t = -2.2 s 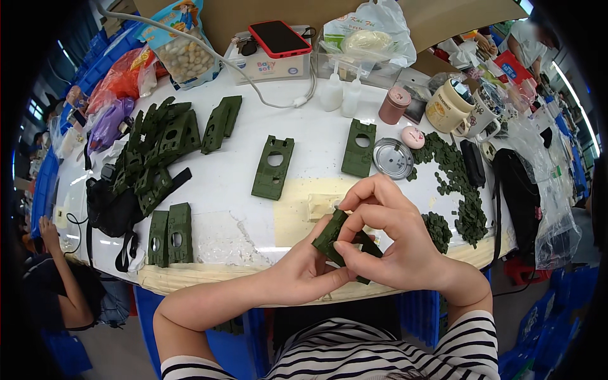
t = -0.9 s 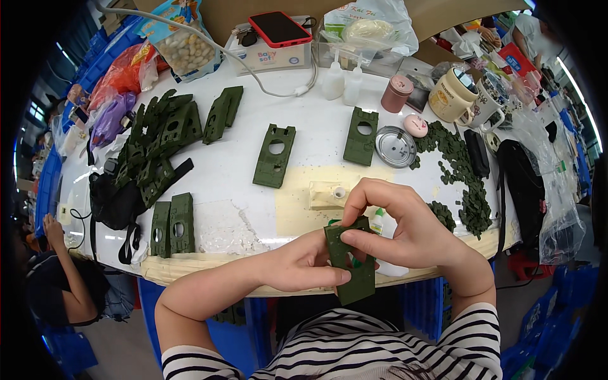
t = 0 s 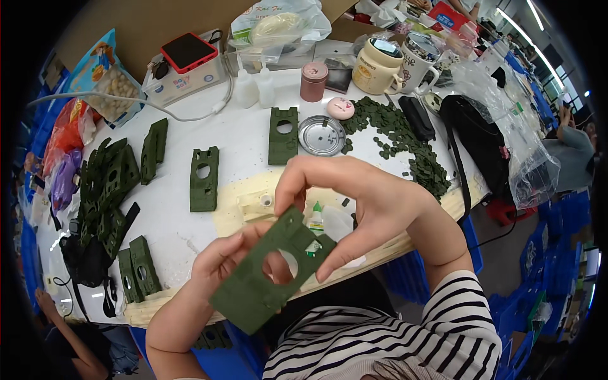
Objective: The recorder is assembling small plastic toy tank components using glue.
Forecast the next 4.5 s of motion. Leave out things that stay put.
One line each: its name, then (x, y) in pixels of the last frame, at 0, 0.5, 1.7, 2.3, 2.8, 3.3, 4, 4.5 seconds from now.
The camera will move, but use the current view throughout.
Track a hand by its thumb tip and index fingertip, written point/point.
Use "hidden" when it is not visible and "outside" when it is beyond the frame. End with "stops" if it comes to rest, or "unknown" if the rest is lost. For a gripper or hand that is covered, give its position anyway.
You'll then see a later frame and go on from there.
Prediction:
green plastic tank hull: (273, 270) (253, 244) (227, 227) (217, 215) (219, 219) (222, 219) (220, 221) (214, 223)
tiny green plastic hatch piece: hidden hidden (336, 150) (280, 213) (276, 218) (275, 220) hidden hidden
left hand: (251, 242)/(291, 227) (277, 277)/(266, 206) (265, 249)/(255, 183) (251, 237)/(245, 179) (256, 239)/(251, 179) stops
right hand: (321, 280)/(283, 220) (372, 191)/(369, 167) (350, 149)/(343, 139) (294, 214)/(296, 208) (290, 223)/(292, 215) (289, 223)/(293, 215) (289, 221)/(290, 213) (289, 214)/(282, 208)

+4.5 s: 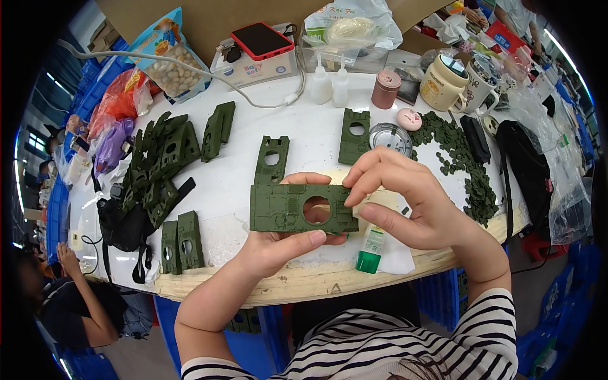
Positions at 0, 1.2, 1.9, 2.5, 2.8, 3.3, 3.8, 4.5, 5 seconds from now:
green plastic tank hull: (303, 208) (221, 231) (223, 230) (214, 228) stops
green plastic tank hull: (271, 163) (271, 163) (271, 163) (271, 163) (276, 153) (332, 192) (306, 182) (289, 190) (300, 188)
left hand: (324, 234)/(325, 177) (222, 228)/(227, 212) (240, 229)/(201, 196) (258, 193)/(231, 175) (281, 177)/(260, 159) (315, 211)/(309, 182) (310, 211)/(303, 137) (273, 210)/(281, 150) (280, 206)/(298, 149)
right hand: (363, 212)/(358, 205) (372, 196)/(374, 179) (371, 182)/(371, 167) (368, 179)/(369, 166) (354, 232)/(361, 227) (356, 212)/(355, 160) (344, 223)/(361, 164) (369, 319)/(399, 332) (385, 249)/(408, 255)

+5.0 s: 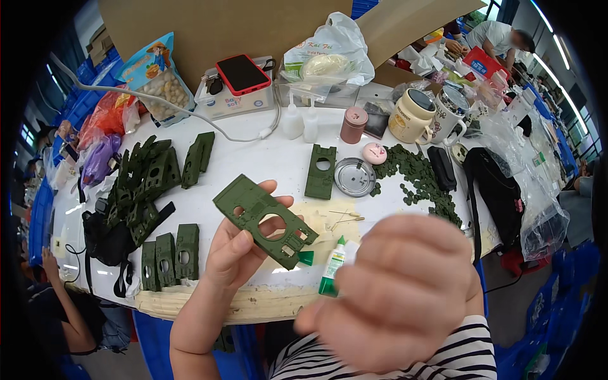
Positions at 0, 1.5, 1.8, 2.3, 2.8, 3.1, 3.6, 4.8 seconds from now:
green plastic tank hull: (264, 220) (308, 228) (287, 235) (303, 253) (309, 257) stops
small rounded green plastic hatch piece: hidden (389, 138) (330, 179) (316, 220) (307, 236) (305, 237) hidden hidden
left hand: (245, 237)/(266, 184) (284, 213)/(323, 199) (266, 223)/(305, 211) (288, 244)/(314, 213) (297, 252)/(315, 220) (296, 253)/(313, 220) (299, 258)/(314, 221) (296, 260)/(311, 223)
right hand: (323, 276)/(341, 281) (400, 147)/(394, 142) (343, 181)/(332, 168) (326, 224)/(319, 218) (317, 240)/(320, 234) (315, 243)/(318, 236) (315, 243)/(320, 236) (313, 238)/(321, 225)

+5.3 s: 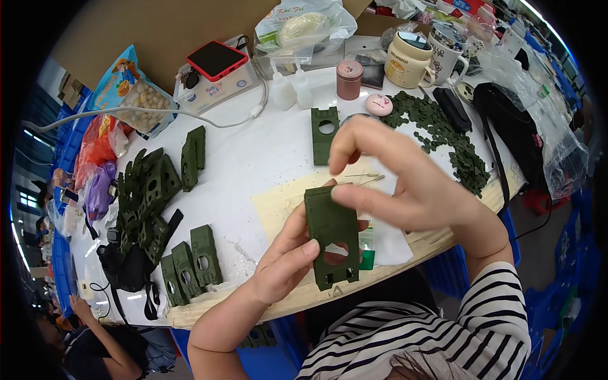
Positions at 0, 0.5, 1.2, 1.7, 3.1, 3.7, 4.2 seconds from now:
green plastic tank hull: (333, 237) (316, 226) (326, 232) (280, 202) (272, 191) (294, 189) (276, 185)
tiny green plastic hatch piece: hidden hidden hidden (341, 169) (331, 186) (329, 195) (327, 202)
left hand: (320, 241)/(324, 186) (297, 228)/(314, 178) (305, 222)/(325, 181) (262, 210)/(282, 165) (244, 192)/(283, 163) (226, 188)/(297, 176) (258, 204)/(243, 154)
right hand: (347, 197)/(351, 176) (399, 198)/(398, 196) (362, 174)/(355, 167) (348, 175)/(335, 161) (341, 186)/(325, 174) (346, 183)/(342, 178) (336, 197)/(331, 192)

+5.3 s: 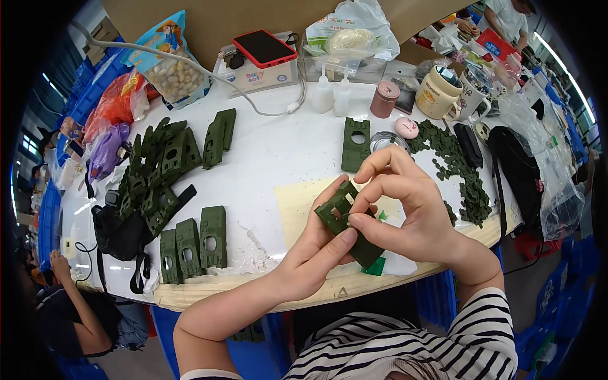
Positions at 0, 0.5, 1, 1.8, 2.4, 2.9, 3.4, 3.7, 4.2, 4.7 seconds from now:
green plastic tank hull: (349, 224) (348, 225) (347, 225) (355, 231) (360, 239) (339, 234) (337, 235) (341, 230) (328, 197) (302, 172)
left hand: (349, 228)/(343, 182) (353, 231)/(345, 181) (354, 233)/(344, 182) (354, 235)/(350, 188) (356, 239)/(358, 193) (324, 220)/(358, 204) (357, 260)/(354, 201) (356, 254)/(356, 201) (323, 202)/(338, 171) (303, 181)/(308, 149)
right hand: (359, 222)/(363, 214) (354, 222)/(359, 215) (353, 221)/(359, 215) (363, 215)/(372, 206) (362, 232)/(368, 202) (373, 258)/(367, 192) (454, 190)/(458, 186) (463, 190)/(466, 188) (462, 162)/(460, 155) (362, 193)/(358, 183)

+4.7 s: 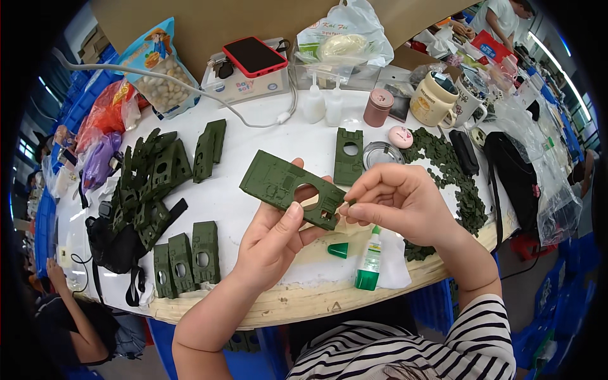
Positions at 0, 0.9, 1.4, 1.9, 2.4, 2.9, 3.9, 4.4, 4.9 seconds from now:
green plastic tank hull: (293, 189) (299, 194) (302, 199) (304, 201) (303, 200) (308, 201) (299, 198) stops
tiny green plastic hatch piece: (351, 202) (344, 226) (341, 232) hidden hidden hidden hidden hidden hidden
left hand: (293, 199)/(299, 164) (302, 210)/(304, 168) (311, 218)/(310, 174) (313, 221)/(312, 173) (313, 219)/(313, 175) (314, 218)/(314, 177) (309, 216)/(308, 172) stops
right hand: (354, 211)/(350, 200) (357, 225)/(358, 222) (353, 236)/(358, 231) (354, 238)/(359, 232) (353, 239)/(359, 229) (353, 239)/(354, 228) (352, 234)/(358, 229) (351, 232)/(358, 226) (351, 231)/(360, 222)

